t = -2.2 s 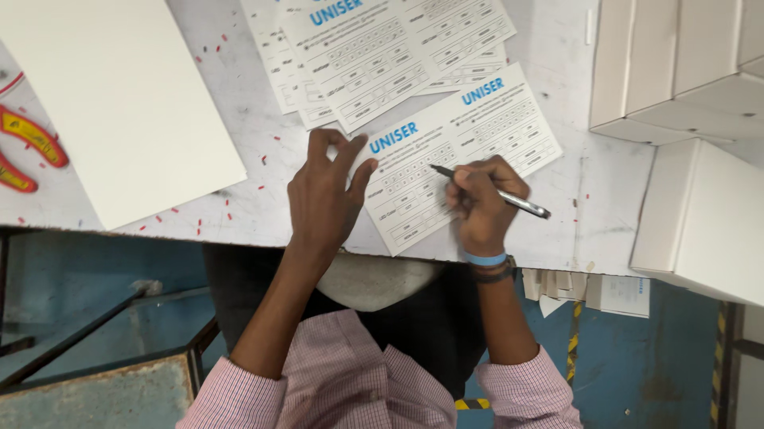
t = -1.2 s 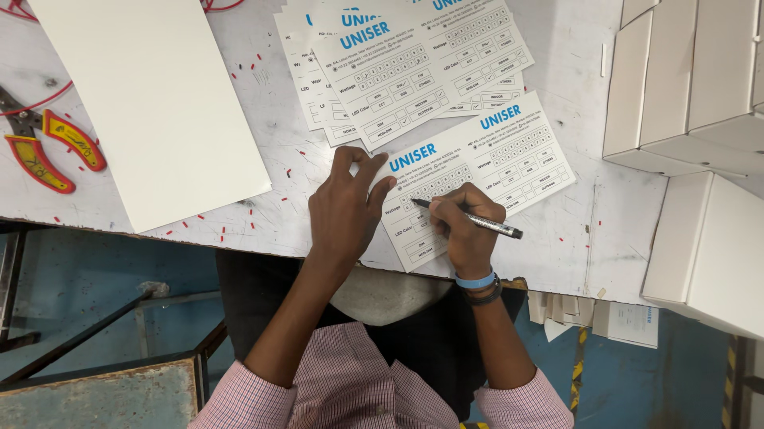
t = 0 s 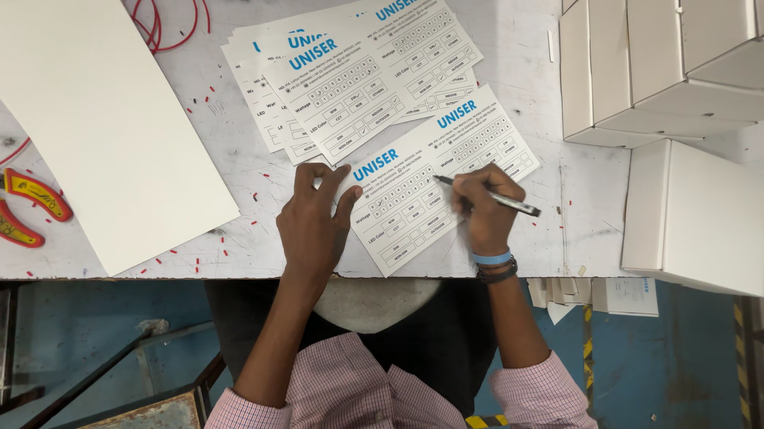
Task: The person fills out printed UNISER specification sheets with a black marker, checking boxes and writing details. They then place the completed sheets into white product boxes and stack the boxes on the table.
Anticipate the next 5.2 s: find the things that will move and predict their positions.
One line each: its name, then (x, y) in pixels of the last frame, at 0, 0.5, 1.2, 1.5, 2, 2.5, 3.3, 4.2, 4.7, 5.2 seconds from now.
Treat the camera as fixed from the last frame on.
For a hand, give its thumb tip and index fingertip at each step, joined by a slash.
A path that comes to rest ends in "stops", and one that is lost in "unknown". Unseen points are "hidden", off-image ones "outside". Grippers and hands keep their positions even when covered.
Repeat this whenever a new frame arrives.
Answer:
black marker: (487, 195) (472, 222) (481, 257) (477, 258) (514, 241) (504, 231) (517, 173) (513, 192) (529, 169) (504, 173)
left hand: (359, 190)/(345, 169) (360, 191)/(346, 170) (360, 193)/(346, 171) (360, 194)/(346, 172) (356, 195)/(343, 173) (356, 196)/(344, 174) (353, 195)/(337, 170) (336, 192)/(321, 172) (347, 200)/(327, 171) (348, 193)/(331, 166)
right hand: (464, 178)/(461, 187) (445, 206)/(444, 216) (455, 244)/(451, 248) (448, 245)/(447, 252) (490, 221)/(486, 236) (477, 217)/(474, 225) (493, 165)/(495, 154) (491, 180)/(489, 172) (498, 158)/(497, 165) (481, 161)/(478, 162)

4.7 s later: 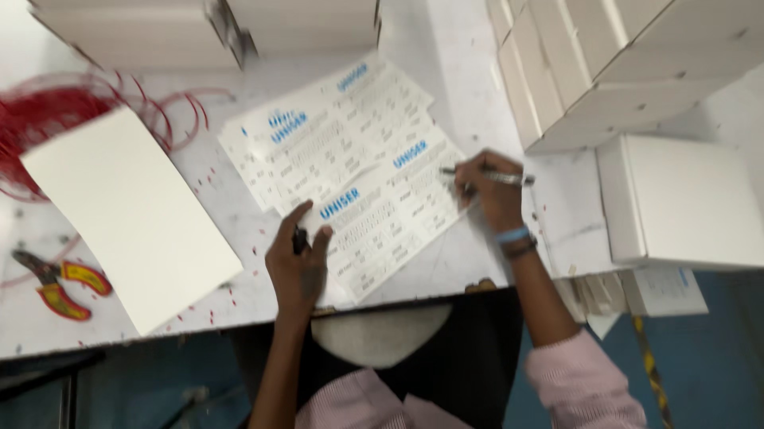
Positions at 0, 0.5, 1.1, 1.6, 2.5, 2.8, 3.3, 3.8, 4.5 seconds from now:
black marker: (487, 175) (467, 183) (464, 178) (500, 167) (510, 168) (504, 173) (490, 187) (512, 192) (502, 216)
right hand: (458, 171)/(458, 177) (444, 176)/(442, 178) (440, 172)/(439, 178) (479, 155)/(481, 168) (490, 154)/(490, 165) (483, 162)/(483, 173) (469, 176)/(469, 187) (493, 179)/(489, 188) (479, 206)/(476, 215)

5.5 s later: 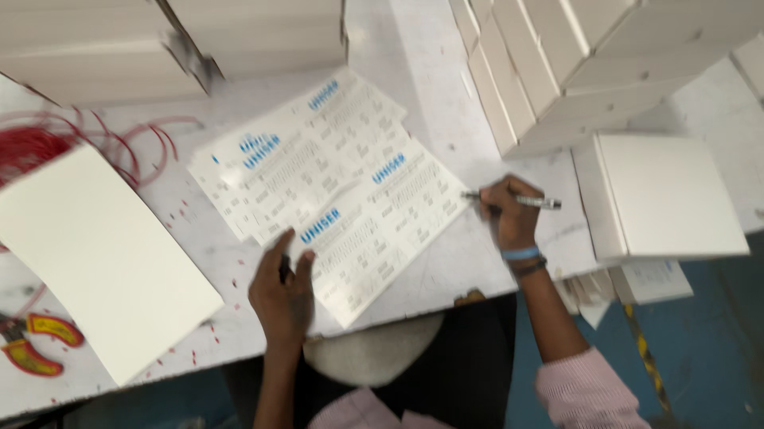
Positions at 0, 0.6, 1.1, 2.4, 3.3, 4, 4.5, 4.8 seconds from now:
black marker: (512, 199) (508, 198) (520, 196) (522, 192) (520, 193) (431, 249) (425, 254) (425, 253)
printed UNISER sheet: hidden hidden hidden (397, 226) (416, 229) (384, 234) stops
black marker cap: (284, 268) (282, 271) (284, 269) hidden (320, 276) (325, 270) stops
left hand: (313, 252)/(289, 231) (312, 256)/(290, 235) (314, 254)/(292, 236) (242, 220)/(220, 228) (346, 260)/(324, 246) (345, 256)/(330, 243) stops
right hand: (490, 188)/(490, 199) (485, 188)/(487, 199) (500, 181)/(497, 189) (501, 179)/(498, 181) (499, 178)/(497, 182) (405, 244)/(405, 250) (398, 252)/(397, 257) (398, 250)/(397, 256)

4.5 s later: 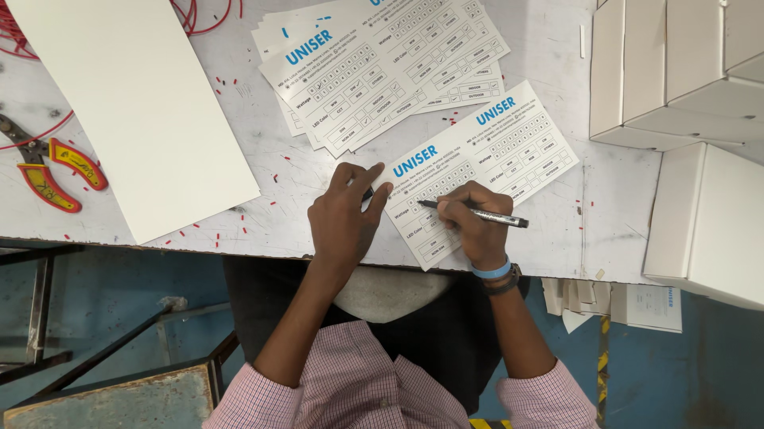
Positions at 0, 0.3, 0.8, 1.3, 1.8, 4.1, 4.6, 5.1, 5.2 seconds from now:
black marker: (474, 213) (474, 212) (527, 195) (521, 194) (511, 224) hidden hidden hidden hidden
left hand: (391, 186)/(380, 166) (391, 187)/(381, 166) (388, 188)/(378, 169) (388, 188)/(378, 169) (389, 188)/(381, 169) (400, 157)/(393, 138) (402, 161)/(397, 138) (386, 155)/(381, 134) (391, 159)/(383, 136)
right hand: (446, 202)/(442, 208) (446, 201)/(443, 206) (503, 177)/(498, 188) (499, 180)/(494, 188) (489, 207)/(483, 214) unknown

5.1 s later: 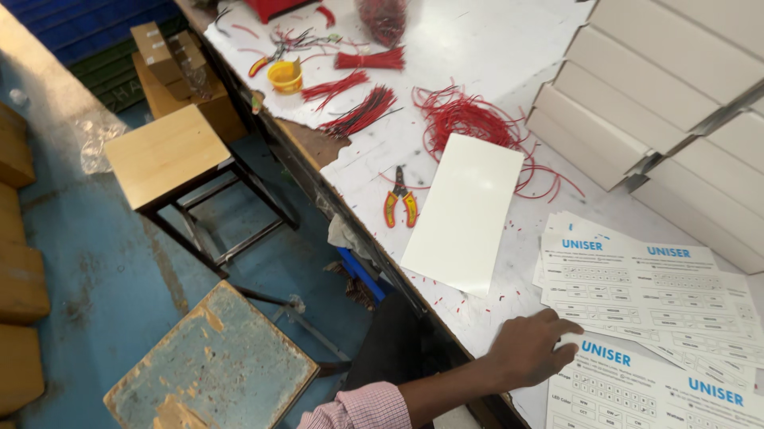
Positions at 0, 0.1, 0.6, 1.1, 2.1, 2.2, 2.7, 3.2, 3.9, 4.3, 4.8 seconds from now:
left hand: (573, 350)/(578, 332) (577, 357)/(579, 335) (564, 370)/(564, 337) (562, 366)/(565, 335) (563, 365)/(565, 335) (562, 365)/(565, 335) (568, 362)/(569, 333) (567, 362)/(568, 334) (564, 364)/(565, 335) stops
right hand: (687, 392)/(683, 403) (688, 390)/(684, 401) outside outside outside outside outside outside outside outside outside

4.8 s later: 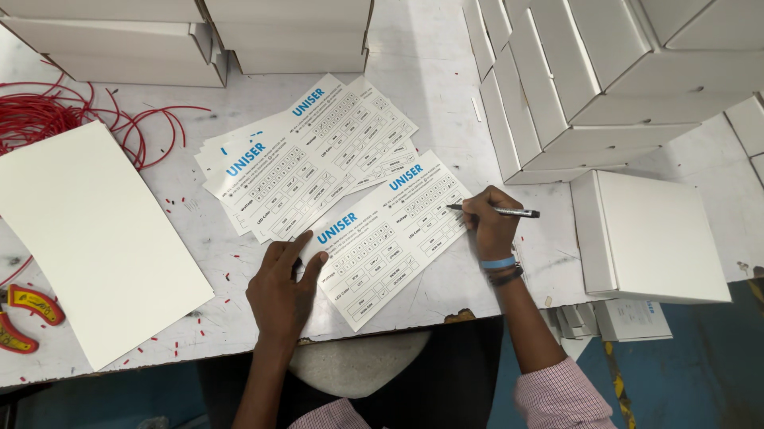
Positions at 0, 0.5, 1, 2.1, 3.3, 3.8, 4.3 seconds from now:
black marker: (493, 210) (489, 208) (505, 244) (519, 212) hidden hidden hidden
printed UNISER sheet: (393, 238) (393, 238) (393, 238) (393, 238) (326, 171) (294, 144) (304, 156)
left hand: (325, 257)/(308, 234) (326, 258)/(308, 234) (323, 259)/(306, 236) (322, 259)/(305, 237) (305, 187)/(299, 197) (234, 130)/(214, 143) (227, 135)/(211, 137)
right hand: (470, 201)/(473, 213) (465, 199)/(468, 209) (481, 234)/(480, 244) (498, 207)/(501, 217) unknown

